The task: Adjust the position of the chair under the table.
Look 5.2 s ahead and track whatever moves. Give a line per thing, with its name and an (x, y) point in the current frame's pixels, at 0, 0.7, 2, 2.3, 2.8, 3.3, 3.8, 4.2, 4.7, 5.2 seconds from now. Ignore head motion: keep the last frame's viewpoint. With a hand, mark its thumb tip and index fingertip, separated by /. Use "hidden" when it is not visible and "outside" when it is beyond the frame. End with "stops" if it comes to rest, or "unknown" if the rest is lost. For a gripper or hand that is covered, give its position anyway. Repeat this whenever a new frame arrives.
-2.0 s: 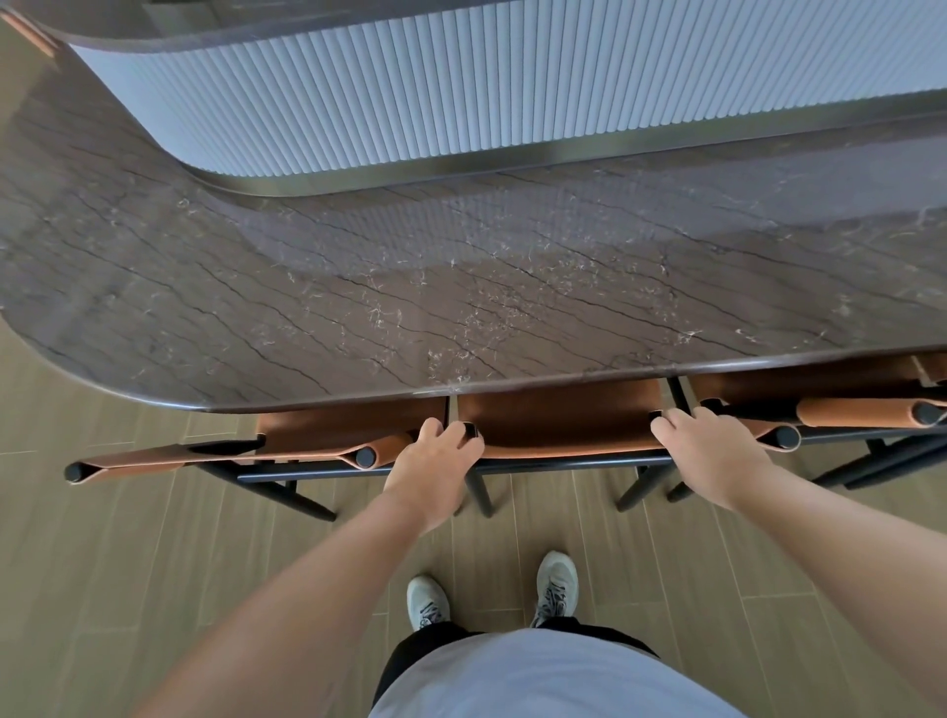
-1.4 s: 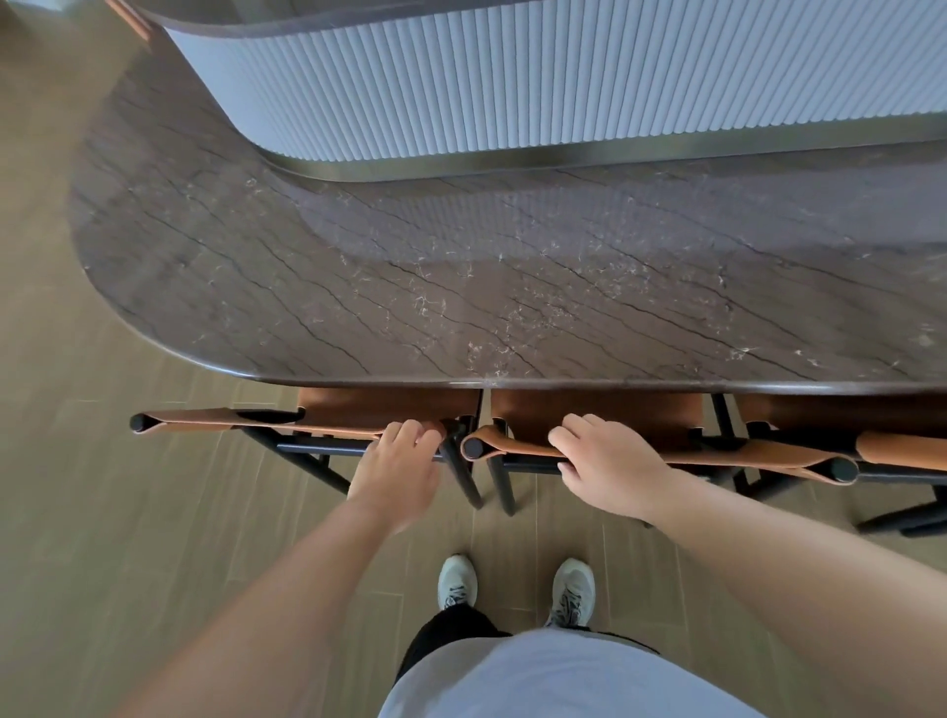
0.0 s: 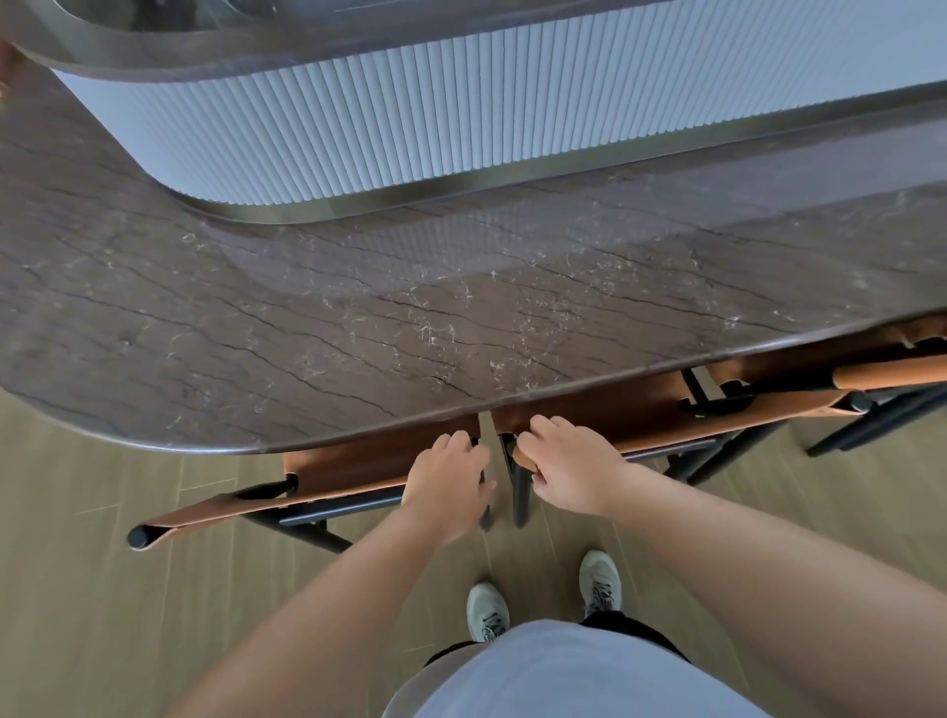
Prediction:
tan leather chair with black frame: (348, 477) (312, 464) stops
tan leather chair with black frame: (644, 422) (601, 427) stops
tan leather chair with black frame: (866, 363) (866, 363) (866, 363) (866, 363) (866, 363) (852, 361) (849, 361) (866, 363) (883, 362) (904, 358)
left hand: (493, 473)/(485, 455) (590, 413)/(596, 410) (897, 350)/(910, 345) (919, 334)/(931, 330) outside outside outside outside outside outside
right hand: (533, 471)/(526, 452) (676, 400)/(668, 402) outside outside outside outside outside outside outside outside

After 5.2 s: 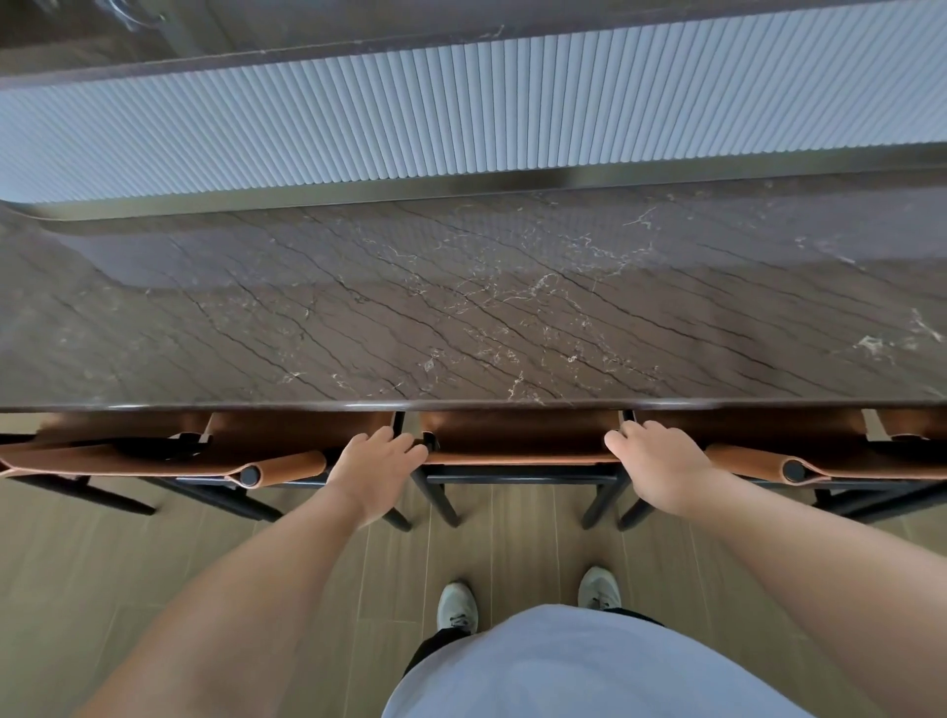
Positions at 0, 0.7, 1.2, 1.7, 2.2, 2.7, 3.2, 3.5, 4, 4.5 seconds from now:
left hand: (388, 470)/(417, 453) (383, 489)/(405, 473) (395, 483)/(417, 466) (407, 479)/(424, 457) (569, 443)/(565, 440) (647, 467)/(649, 463) (714, 517)/(724, 511) (819, 472)/(822, 464) (892, 467)/(882, 448) (852, 473)/(852, 461)
right hand: (644, 458)/(620, 448) (640, 477)/(614, 468) (652, 466)/(628, 455) (647, 470)/(620, 463) (663, 464)/(657, 455) (770, 482)/(759, 474) (870, 521)/(859, 513) outside outside outside

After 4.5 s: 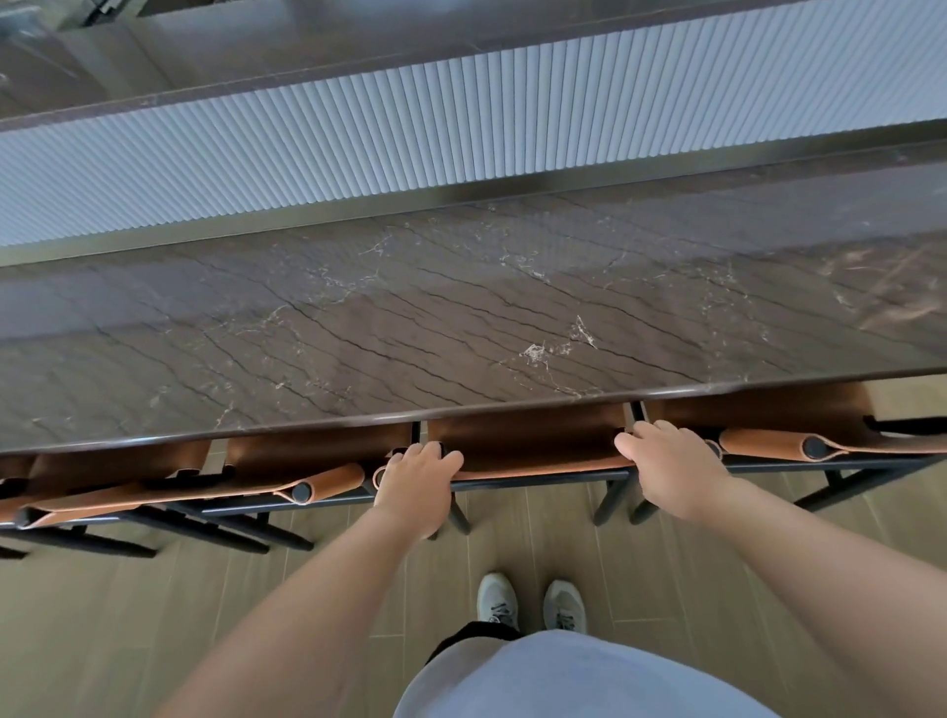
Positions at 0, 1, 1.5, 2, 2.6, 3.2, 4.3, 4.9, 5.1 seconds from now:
left hand: (441, 477)/(450, 465) (423, 494)/(444, 470) (541, 432)/(539, 442) (558, 409)/(571, 419) (640, 407)/(643, 404) (895, 415)/(863, 407) (881, 442)/(900, 421) (895, 468)/(874, 447) (872, 470)/(875, 446)
right hand: (651, 460)/(631, 456) (653, 468)/(630, 453) (637, 455)/(637, 452) (695, 456)/(682, 453) (796, 415)/(780, 409) outside outside outside outside

